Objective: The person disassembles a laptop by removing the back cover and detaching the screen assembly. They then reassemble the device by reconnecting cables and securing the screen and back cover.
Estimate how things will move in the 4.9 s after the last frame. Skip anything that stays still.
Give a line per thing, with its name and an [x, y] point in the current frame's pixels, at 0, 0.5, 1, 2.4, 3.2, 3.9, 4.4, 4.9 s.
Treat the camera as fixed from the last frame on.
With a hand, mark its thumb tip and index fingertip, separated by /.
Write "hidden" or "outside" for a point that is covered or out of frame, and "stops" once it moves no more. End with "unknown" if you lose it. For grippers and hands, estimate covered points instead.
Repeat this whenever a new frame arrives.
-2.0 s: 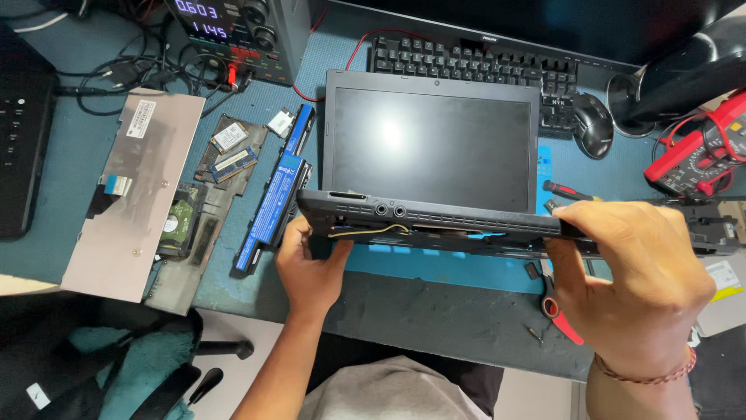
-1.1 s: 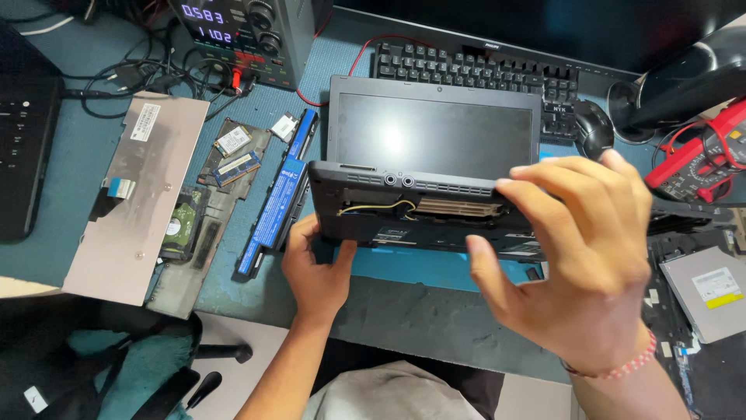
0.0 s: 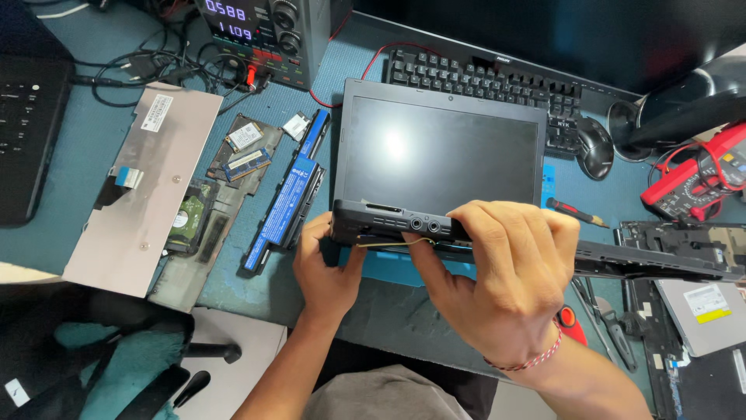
black Acer laptop: [443, 212] [442, 211] [440, 220] [459, 219] [451, 251] [442, 256] [438, 255] [437, 245]
blue laptop motherboard: hidden hidden hidden [457, 235] [424, 322] [403, 341] [400, 336] [396, 322]
left hand: [362, 246]/[343, 232] [361, 246]/[341, 234] [351, 268]/[313, 208] [392, 261]/[334, 239] [344, 393]/[320, 369] [315, 397]/[310, 391] [315, 387]/[310, 379] [300, 371]/[302, 361]
right hand: [415, 226]/[454, 228] [415, 223]/[451, 223] [414, 235]/[450, 236] [540, 157]/[543, 151] [598, 161]/[598, 176] [625, 172]/[628, 197] [636, 182]/[626, 195] [644, 192]/[635, 172]

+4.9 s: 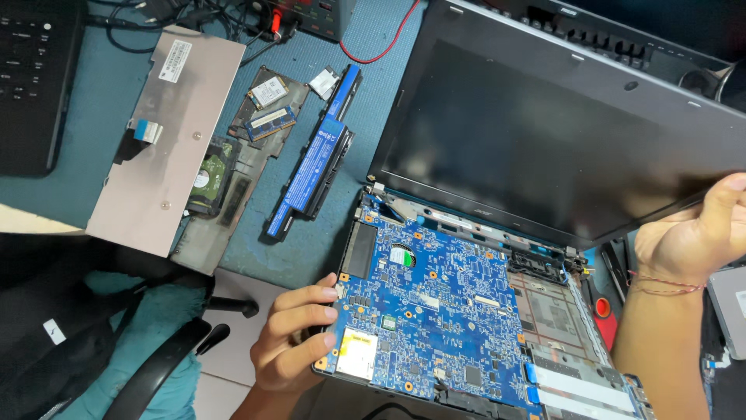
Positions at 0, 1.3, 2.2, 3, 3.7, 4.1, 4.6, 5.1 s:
black Acer laptop: [484, 228] [502, 212] [500, 217] [472, 230] [474, 203] [472, 204] [476, 201] [475, 197]
blue laptop motherboard: [434, 310] [394, 275] [376, 273] [367, 275] [385, 261] [385, 263] [387, 260] [377, 245]
left hand: [329, 354]/[332, 344] [328, 259]/[332, 224] [300, 260]/[328, 222] [304, 281]/[326, 224] [337, 281]/[337, 230] [326, 267]/[344, 236] [366, 267]/[338, 238] [477, 293]/[496, 278]
right hand: [741, 182]/[730, 156] outside outside/[744, 247] [624, 274]/[613, 262] [631, 199]/[612, 204] [627, 199]/[609, 205] [632, 201]/[616, 208] [628, 201]/[611, 190]

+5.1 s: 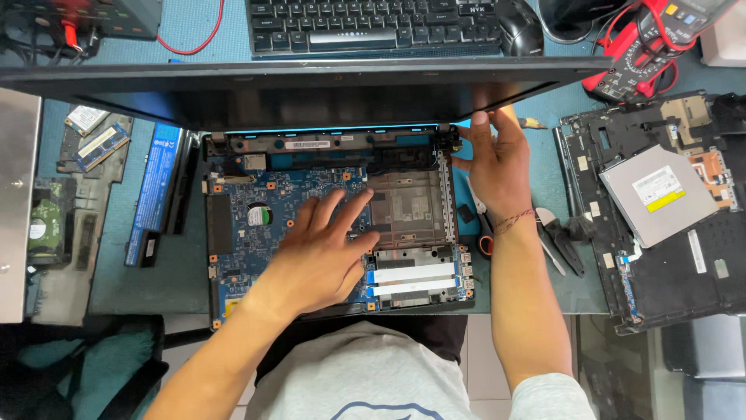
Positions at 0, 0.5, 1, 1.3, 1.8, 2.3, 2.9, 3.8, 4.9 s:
black Acer laptop: [332, 163] [334, 166] [334, 167] [330, 166] [309, 166] [244, 180] [237, 172] [235, 160] [227, 145]
blue laptop motherboard: [280, 239] [279, 241] [276, 241] [276, 238] [295, 245] stops
left hand: [358, 261]/[375, 240] [366, 255]/[380, 243] [376, 257]/[379, 246] [361, 256]/[366, 253] [126, 155]/[125, 106] [114, 140]/[128, 111] [123, 133]/[153, 117] [130, 132]/[167, 116] [154, 129]/[165, 121]
right hand: [485, 123]/[475, 117] [482, 122]/[472, 120] [484, 124]/[479, 113] [484, 125]/[475, 114] [483, 121]/[483, 135] [480, 156]/[493, 148] [287, 332]/[288, 322] [261, 259]/[260, 239] [260, 201]/[252, 162]

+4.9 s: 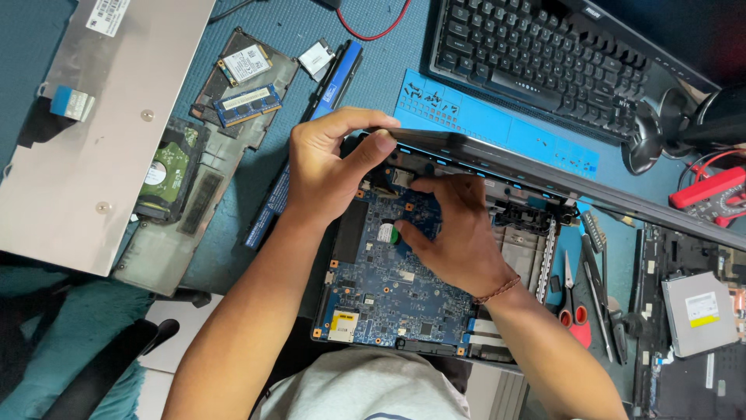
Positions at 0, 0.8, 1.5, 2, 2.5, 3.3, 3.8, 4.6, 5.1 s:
black Acer laptop: [466, 187] [483, 188] [488, 197] [483, 192] [472, 187] [477, 203] [484, 204] [470, 205] [473, 204]
right hand: [406, 224]/[415, 185] [395, 225]/[420, 176] [378, 203]/[387, 177] [409, 172]/[412, 166] [409, 174]/[412, 172] [402, 223]/[422, 180] [419, 212]/[422, 179] [405, 277]/[401, 252] [394, 291]/[397, 258]

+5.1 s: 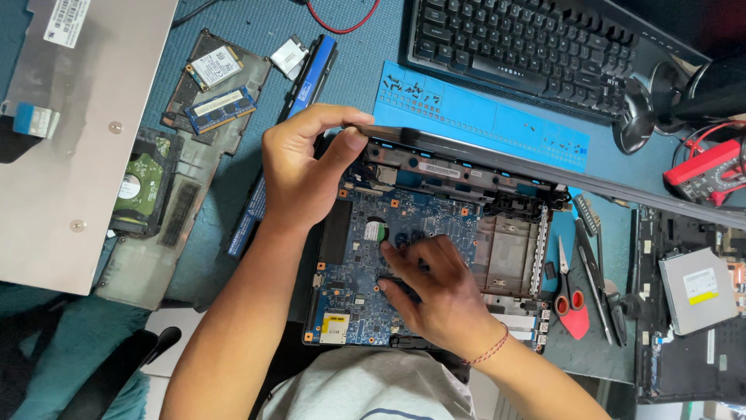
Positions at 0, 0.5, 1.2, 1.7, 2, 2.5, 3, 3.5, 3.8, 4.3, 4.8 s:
black Acer laptop: [452, 198] [454, 202] [454, 200] [453, 202] [454, 202] [450, 202] [447, 202] [438, 204] [437, 205] [435, 206] [441, 204]
blue laptop motherboard: [382, 268] [382, 268] [396, 269] stops
right hand: [382, 290]/[383, 257] [380, 292]/[384, 256] [479, 272]/[482, 249] [473, 267]/[481, 247] [477, 268]/[484, 247] [476, 270]/[478, 248] [484, 271]/[484, 251] [488, 274]/[489, 251] [484, 269]/[488, 246] [485, 269]/[487, 248] [474, 281]/[481, 246]

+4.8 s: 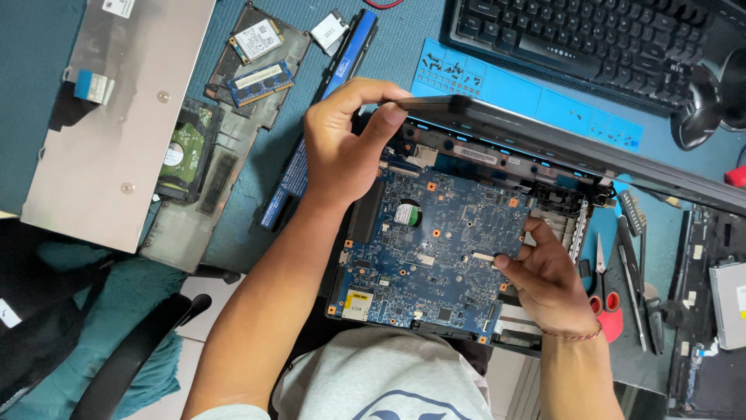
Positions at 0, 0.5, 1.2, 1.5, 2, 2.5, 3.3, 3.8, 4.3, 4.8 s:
blue laptop motherboard: [427, 250] [428, 249] [433, 242] [419, 261] [407, 256] [417, 251] [422, 254] [438, 244] stops
left hand: [397, 114]/[408, 103] [397, 118]/[409, 107] [387, 148]/[402, 133] [378, 155]/[398, 129] [381, 150]/[395, 122] [382, 142]/[396, 129] [386, 147]/[400, 123] [383, 145]/[397, 112] [387, 134]/[383, 131] [401, 148]/[391, 148]
right hand: [504, 268]/[514, 233] [503, 264]/[512, 231] [500, 264]/[518, 226] [472, 278]/[502, 250] [343, 329]/[341, 309] [358, 322]/[348, 308] [366, 325]/[358, 311] [501, 264]/[513, 258] [505, 248]/[510, 261] [508, 250]/[515, 256]

